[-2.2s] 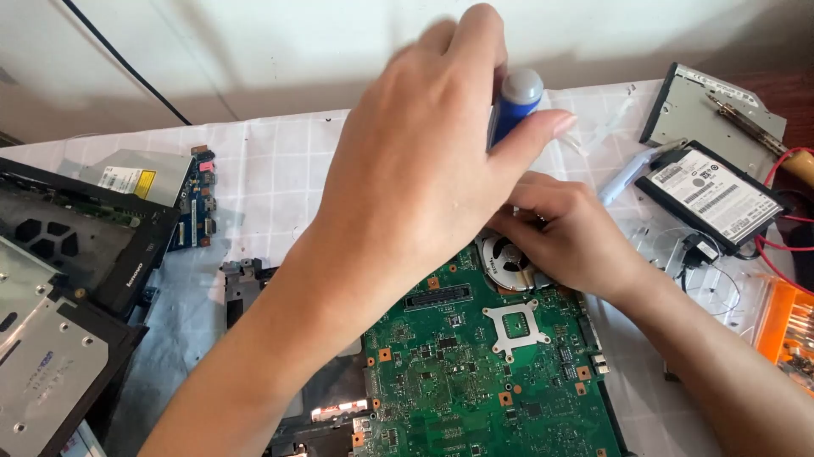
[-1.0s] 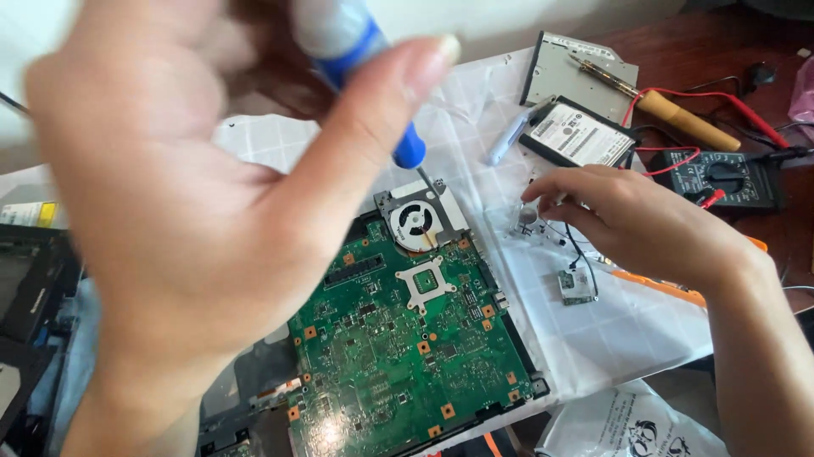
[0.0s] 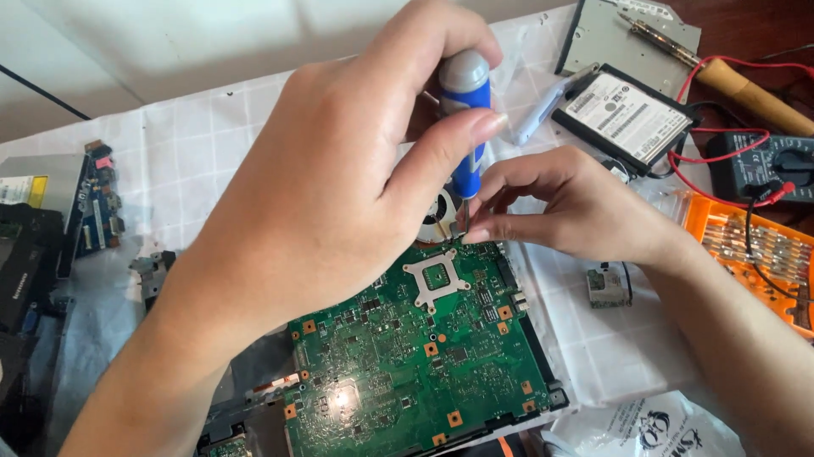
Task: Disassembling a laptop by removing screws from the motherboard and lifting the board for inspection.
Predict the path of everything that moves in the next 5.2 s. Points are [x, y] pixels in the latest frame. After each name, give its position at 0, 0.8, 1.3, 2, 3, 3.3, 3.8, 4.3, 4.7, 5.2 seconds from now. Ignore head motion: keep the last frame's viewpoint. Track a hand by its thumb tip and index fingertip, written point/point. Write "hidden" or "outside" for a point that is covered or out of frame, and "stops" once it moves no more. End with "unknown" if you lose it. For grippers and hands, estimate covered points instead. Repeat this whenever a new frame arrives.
blue and grey screwdriver: [467, 146] [498, 240] [285, 286] [390, 422] [571, 394] [586, 397] [643, 368] [735, 420] [713, 448] [686, 428]
left hand: [485, 118]/[478, 76] [512, 262]/[500, 221] [284, 298]/[276, 216] [390, 427]/[351, 423] [612, 436]/[583, 358] [629, 445]/[605, 360] [688, 420]/[656, 334] [741, 432]/outside outside/[799, 391] outside/[794, 406]
right hand: [472, 243]/[466, 228] [493, 315]/[486, 297] [513, 123]/[497, 129] [494, 149]/[494, 166] [547, 379]/[540, 368] [556, 340]/[582, 329] [608, 347]/[618, 336] [582, 359]/[585, 333] [578, 374]/[580, 355] [589, 372]/[586, 364]

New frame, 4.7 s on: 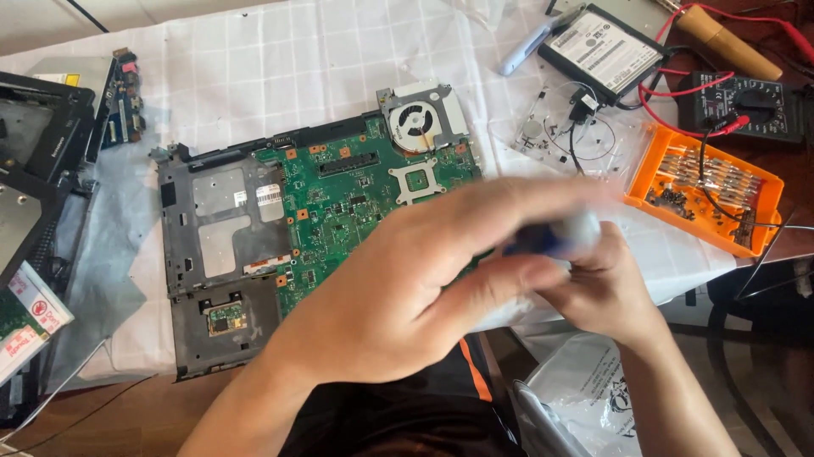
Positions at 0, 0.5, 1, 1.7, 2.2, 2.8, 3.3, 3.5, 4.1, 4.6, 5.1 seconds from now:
blue and grey screwdriver: [541, 240] [533, 236] [515, 270] [562, 248] [550, 244] [539, 253] [475, 234] [353, 233] [281, 316] [472, 268] [491, 246]
left hand: [548, 265]/[603, 194] [607, 253]/[603, 210] [557, 306]/[612, 207] [579, 281]/[626, 240] [611, 287]/[558, 226] [581, 300]/[595, 223] [568, 263]/[581, 221] [413, 219]/[419, 195] [251, 302]/[274, 289] [504, 285]/[510, 247] [530, 259]/[533, 216]
right hand: [516, 275]/[521, 259] [531, 282]/[531, 277] [507, 293]/[513, 283] [528, 280]/[515, 271] [532, 278]/[535, 280] [529, 299]/[483, 261] [522, 265]/[506, 216] [497, 281]/[489, 257] [547, 142]/[550, 126] [511, 296]/[498, 292] [500, 290]/[495, 297]

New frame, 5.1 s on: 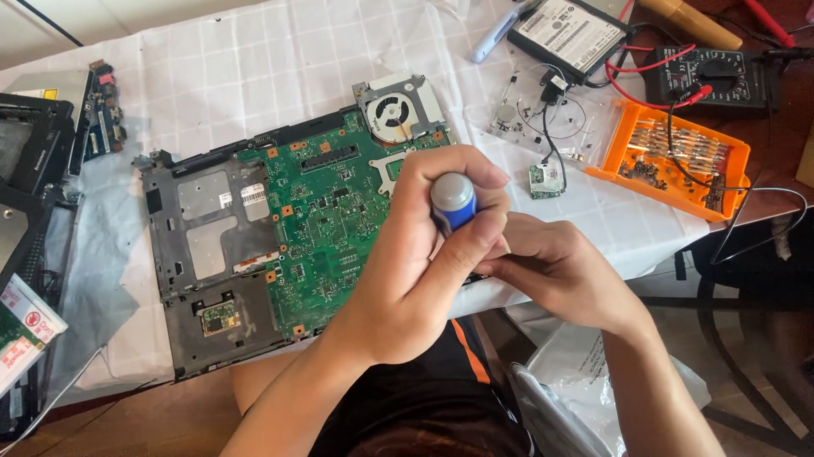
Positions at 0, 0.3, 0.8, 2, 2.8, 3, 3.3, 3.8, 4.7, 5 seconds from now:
blue and grey screwdriver: [457, 213] [463, 210] [544, 267] [501, 243] [496, 265] [500, 255] [525, 277] [511, 277] [462, 305] [454, 313]
left hand: [492, 221]/[494, 182] [497, 217]/[500, 182] [543, 299]/[588, 219] [535, 263]/[481, 216] [554, 300]/[536, 216] [526, 274]/[512, 227] [533, 291]/[546, 242] [534, 276]/[525, 240] [547, 300]/[453, 291] [537, 305]/[452, 293]
right hand: [481, 266]/[477, 273] [483, 265]/[481, 271] [500, 265]/[514, 270] [503, 269]/[494, 278] [495, 287]/[511, 292] [497, 290]/[511, 291] [499, 299]/[509, 294] [492, 292]/[497, 277] [482, 276]/[470, 277] [478, 275]/[469, 273]

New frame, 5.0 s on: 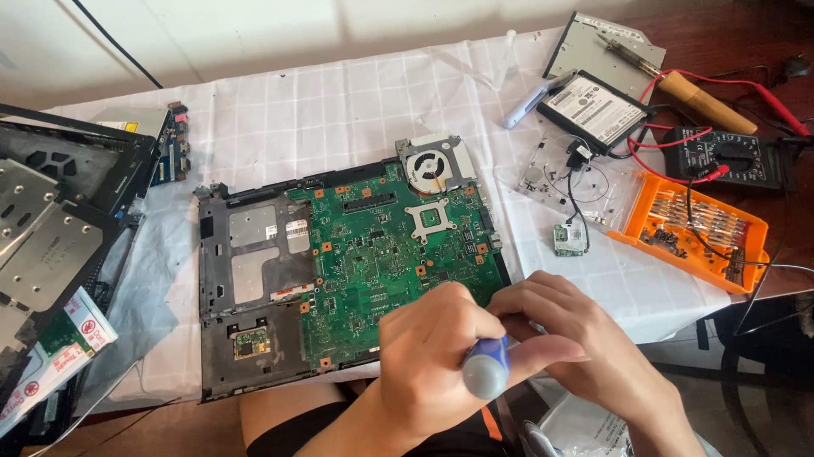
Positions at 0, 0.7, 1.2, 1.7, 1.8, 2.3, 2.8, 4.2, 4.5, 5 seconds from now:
blue and grey screwdriver: [488, 357] [97, 447] outside [232, 383] [234, 372] [247, 370] [252, 375] [365, 343] stops
laptop base frame with green motherboard and fan: [354, 261] [354, 261] [354, 261] [354, 261] [354, 261] [354, 261] [344, 266] [337, 269] stops
left hand: [566, 357]/[487, 338] [61, 425]/[82, 415] [32, 445]/[61, 423] [226, 367]/[248, 342] [235, 365]/[250, 340] [238, 378]/[258, 346] [271, 352]/[272, 326] [452, 339]/[441, 307] [454, 343]/[441, 310] [453, 346]/[440, 309]
right hand: [504, 323]/[495, 320] [550, 182]/[545, 167] [401, 354]/[389, 288] [358, 355]/[352, 299] [357, 361]/[349, 307] [349, 363]/[339, 344] [458, 274]/[460, 248] [483, 354]/[500, 278] stops

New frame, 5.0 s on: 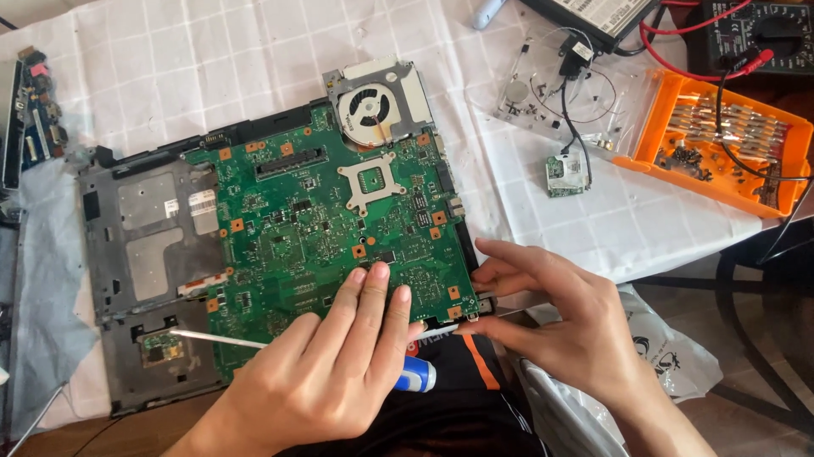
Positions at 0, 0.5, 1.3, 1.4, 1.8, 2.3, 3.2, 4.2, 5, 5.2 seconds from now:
blue and grey screwdriver: [305, 354] [295, 355] [287, 256] [280, 239] [266, 253] [321, 372] [309, 388] [94, 220] [231, 242] [246, 248]
laptop base frame with green motherboard and fan: [273, 245] [274, 244] [251, 184] [246, 183] [247, 184] [256, 213] [278, 248] [289, 242] stops
left hand: [426, 336]/[404, 295] [421, 337]/[400, 298] [354, 224]/[296, 233] [313, 206]/[294, 210] [313, 217]/[288, 228] [369, 302]/[341, 273] [398, 362]/[393, 321] [160, 205]/[193, 183] [270, 200]/[289, 195] [278, 215]/[294, 211]
right hand: [468, 333]/[482, 244] [479, 338]/[502, 248] [468, 269]/[586, 132] [464, 267]/[588, 126] [478, 252]/[580, 174] [469, 316]/[550, 264] [480, 241]/[472, 201] [361, 160]/[338, 50] [352, 150]/[335, 58] [352, 152]/[333, 59]

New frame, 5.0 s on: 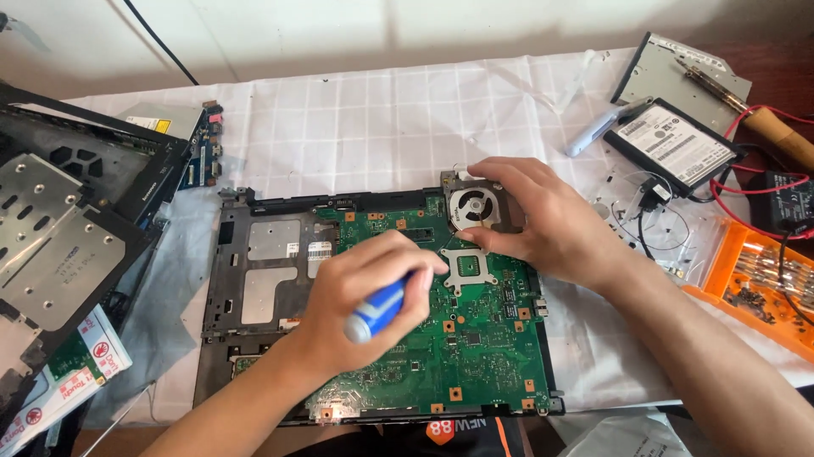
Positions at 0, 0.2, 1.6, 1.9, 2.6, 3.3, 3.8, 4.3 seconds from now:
blue and grey screwdriver: [388, 302] [400, 310] [385, 253] [397, 193] [398, 271] [379, 295] [409, 287] [439, 278]
left hand: [427, 276]/[439, 274] [433, 290]/[442, 288] [420, 237]/[434, 264] [441, 187]/[440, 235] [440, 240]/[445, 274] [421, 296]/[403, 308] unknown
right hand: [470, 241]/[472, 170] [470, 243]/[472, 171] [515, 165]/[494, 155] [532, 158]/[514, 152] [535, 157]/[522, 157] [539, 156]/[515, 158] [512, 205]/[518, 192] [495, 196]/[520, 181]

